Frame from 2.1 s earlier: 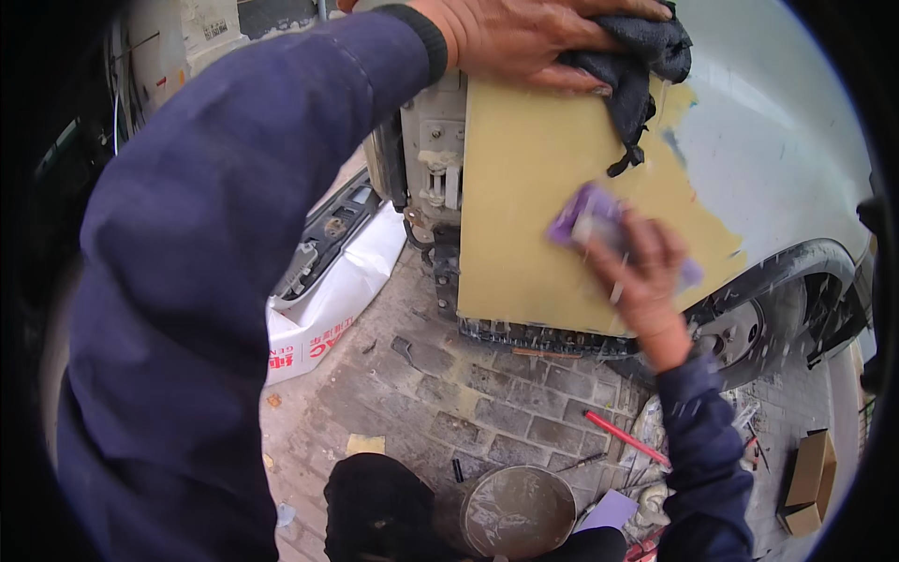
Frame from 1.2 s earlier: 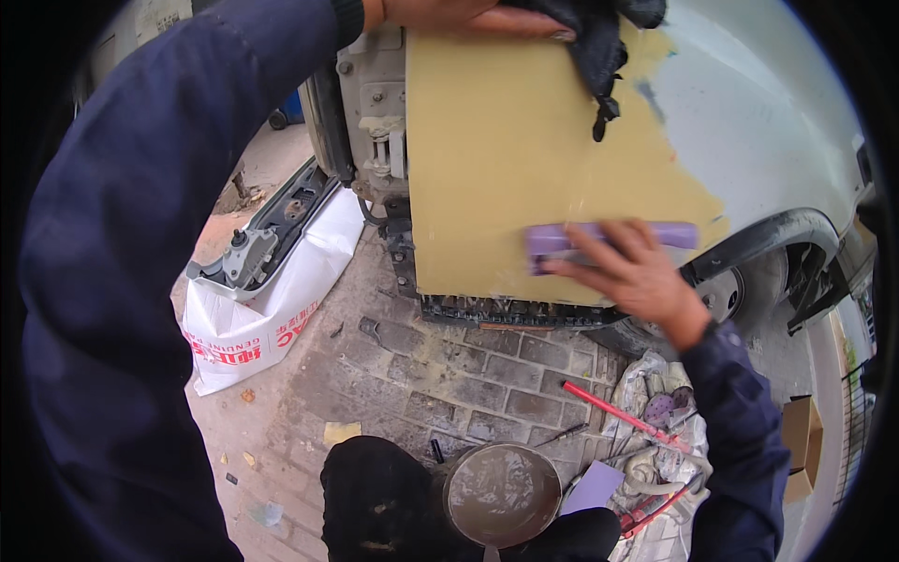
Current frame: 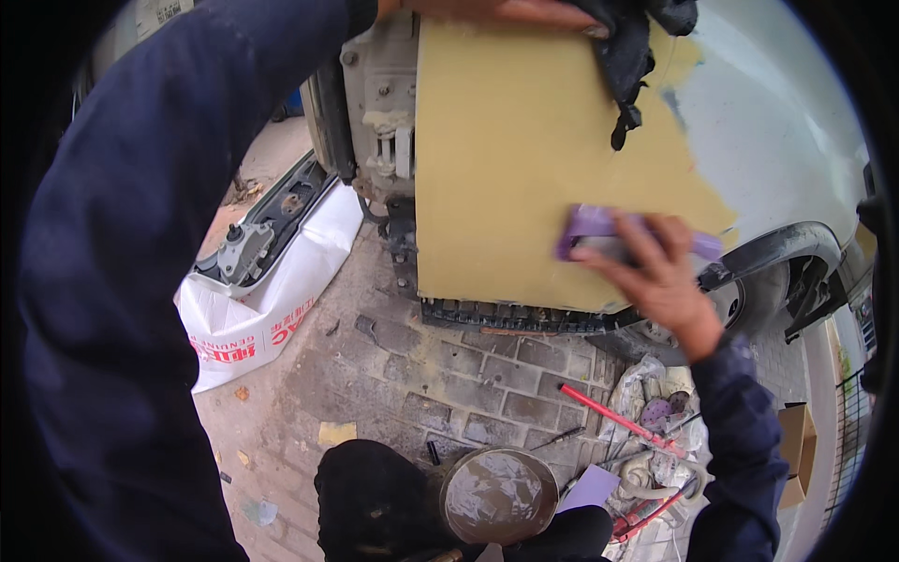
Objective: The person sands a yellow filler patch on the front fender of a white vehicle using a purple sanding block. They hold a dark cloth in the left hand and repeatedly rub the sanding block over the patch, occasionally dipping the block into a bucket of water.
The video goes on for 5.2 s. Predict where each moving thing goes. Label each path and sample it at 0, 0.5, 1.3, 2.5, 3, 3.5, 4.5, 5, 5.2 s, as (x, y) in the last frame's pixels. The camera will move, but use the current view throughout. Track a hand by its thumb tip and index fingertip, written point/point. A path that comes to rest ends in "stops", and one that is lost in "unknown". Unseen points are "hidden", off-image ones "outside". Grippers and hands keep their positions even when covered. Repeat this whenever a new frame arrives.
purple sanding block: (636, 239) (638, 230) (547, 234) (660, 197) (661, 182) (645, 191) (473, 235) (483, 242) (605, 273)
dark cloth: (632, 45) (633, 46) (628, 37) (630, 35) (620, 24) (615, 39) (624, 34) (618, 41) (618, 48)
left hand: (575, 8)/outside (576, 10)/outside (583, 18)/outside (573, 13)/outside (570, 23)/outside (571, 16)/outside (608, 16)/outside (602, 21)/(630, 10) (593, 21)/(622, 8)
right hand: (606, 260)/(572, 249) (609, 252)/(569, 240) (531, 270)/(483, 249) (625, 219)/(590, 200) (619, 213)/(605, 176) (605, 198)/(609, 165) (452, 237)/(498, 214) (465, 234)/(516, 223) (629, 255)/(663, 266)

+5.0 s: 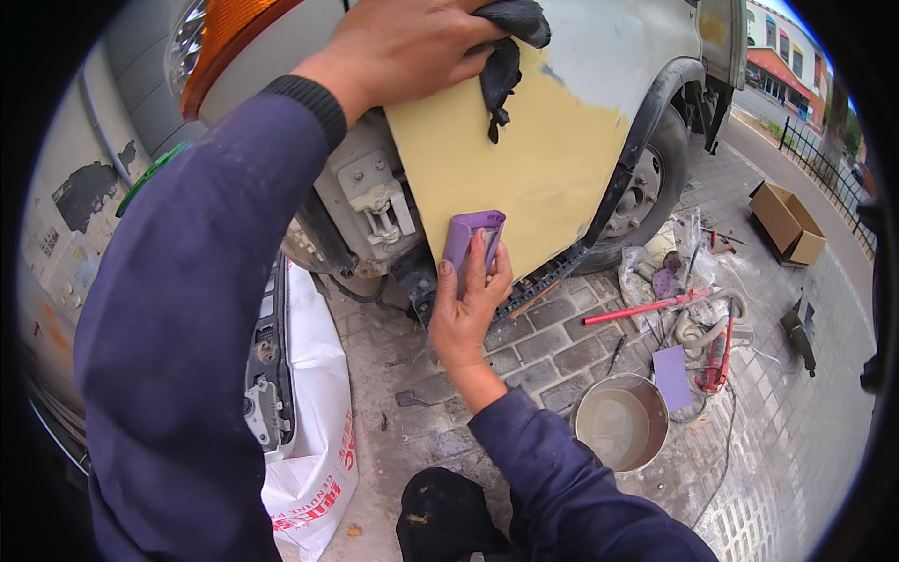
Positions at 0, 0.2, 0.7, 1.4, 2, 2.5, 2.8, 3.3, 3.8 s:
purple sanding block: (473, 250) (561, 210) (555, 216) (556, 224) (487, 269) (474, 279) (547, 229) (508, 260) (489, 265)
left hand: (490, 48)/(501, 30) (481, 50)/(493, 30) (487, 63)/(489, 39) (492, 48)/(481, 47) (493, 48)/(480, 40) stops
right hand: (456, 254)/(486, 220) (568, 187)/(593, 176) (560, 194)/(591, 179) (567, 198)/(586, 194) (506, 236)/(540, 218) (505, 231)/(542, 216) (558, 205)/(579, 200) (527, 229)/(553, 220) (508, 233)/(539, 217)

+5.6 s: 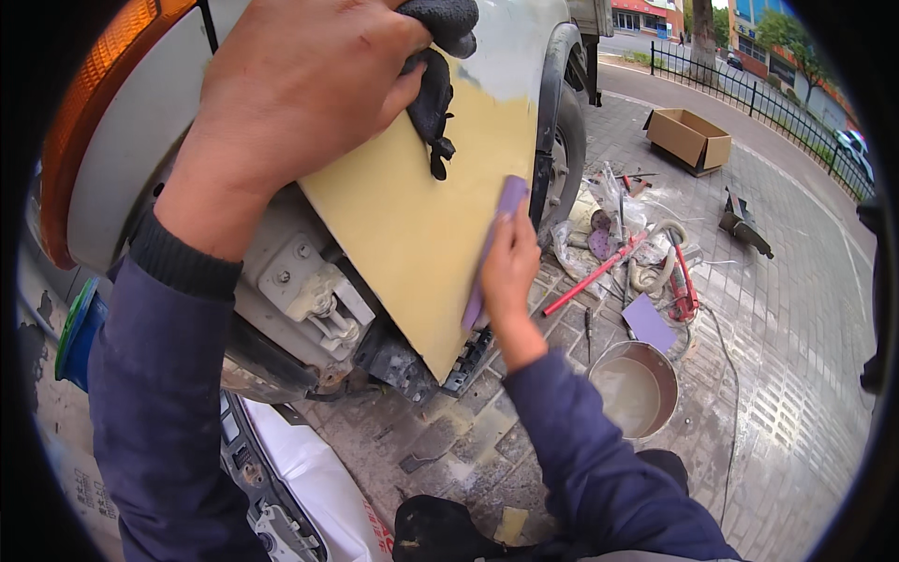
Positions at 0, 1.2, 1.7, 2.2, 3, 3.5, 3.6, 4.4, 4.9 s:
purple sanding block: (494, 251) (519, 238) (512, 233) (509, 233) (497, 261) (473, 302) (452, 350) (455, 350) (465, 338)
left hand: (405, 61)/(404, 37) (408, 58)/(413, 31) (410, 56)/(416, 29) (419, 60)/(428, 28) (414, 59)/(408, 38) (407, 56)/(393, 38) stops
right hand: (500, 222)/(516, 201) (521, 206)/(531, 198) (522, 201)/(532, 188) (527, 203)/(536, 189) (499, 240)/(513, 222) (479, 274)/(498, 248) (464, 299)/(489, 266) (473, 296)/(491, 269) (483, 291)/(499, 269)

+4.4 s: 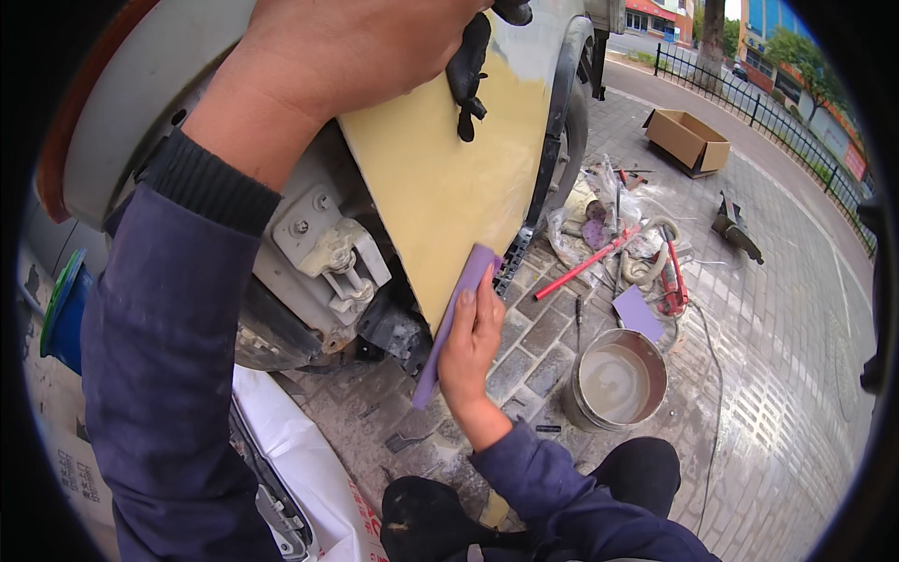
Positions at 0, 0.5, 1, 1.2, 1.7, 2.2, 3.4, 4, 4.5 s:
purple sanding block: (455, 325) (465, 313) (488, 275) (467, 305) (450, 335) (470, 308) (457, 324) (487, 284) (499, 270)
dark cloth: (475, 56) (472, 58) (473, 56) (475, 55) (473, 59) (472, 65) (469, 70) (468, 85) (468, 94)
left hand: (449, 8)/(446, 1) (449, 8)/(441, 3) (448, 5)/(441, 1) (447, 5)/(439, 1) (449, 11)/(441, 4) (452, 6)/outside (448, 3)/outside outside outside
right hand: (477, 270)/(496, 245) (486, 267)/(502, 247) (503, 247)/(513, 233) (489, 265)/(502, 247) (479, 279)/(501, 258) (491, 266)/(507, 251) (492, 261)/(508, 247) (505, 255)/(511, 245) (509, 248)/(513, 239)

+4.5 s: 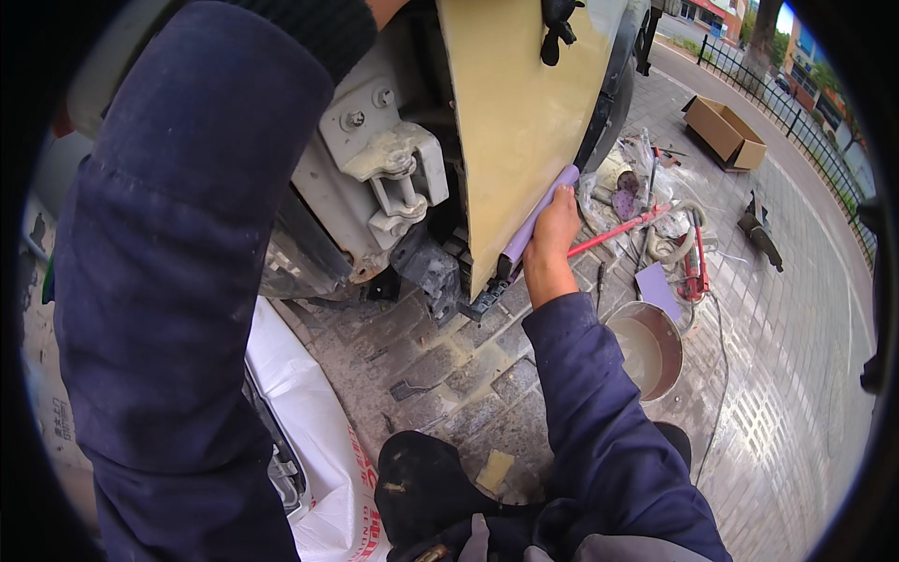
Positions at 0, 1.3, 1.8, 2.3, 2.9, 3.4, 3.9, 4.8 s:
purple sanding block: (537, 221) (510, 253) (495, 271) (519, 233) (520, 200) (516, 213) (504, 231) (494, 266)
dark cloth: (558, 21) hidden hidden (552, 32) (558, 16) hidden hidden outside
right hand: (551, 198)/(553, 192) (536, 219)/(546, 209) (532, 224)/(542, 213) (535, 222)/(541, 208) (501, 210)/(547, 177) (523, 209)/(554, 175) (519, 214)/(556, 180) (515, 236)/(541, 207)

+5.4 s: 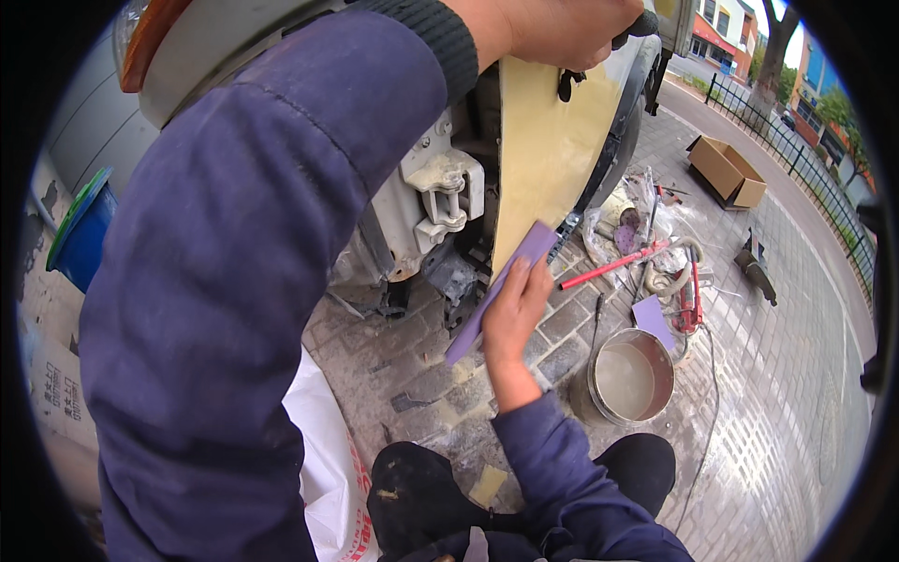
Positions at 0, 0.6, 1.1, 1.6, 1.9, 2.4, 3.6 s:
purple sanding block: (501, 289) (543, 239) (511, 273) (510, 278) (500, 291) (508, 287) (484, 318)
dark cloth: (607, 45) (623, 40) stops
right hand: (529, 247)/(546, 235) (550, 221)/(554, 214) (544, 228)/(552, 220) (543, 231)/(552, 219) (538, 238)/(544, 229) (538, 243)/(543, 235) (521, 270)/(531, 254)

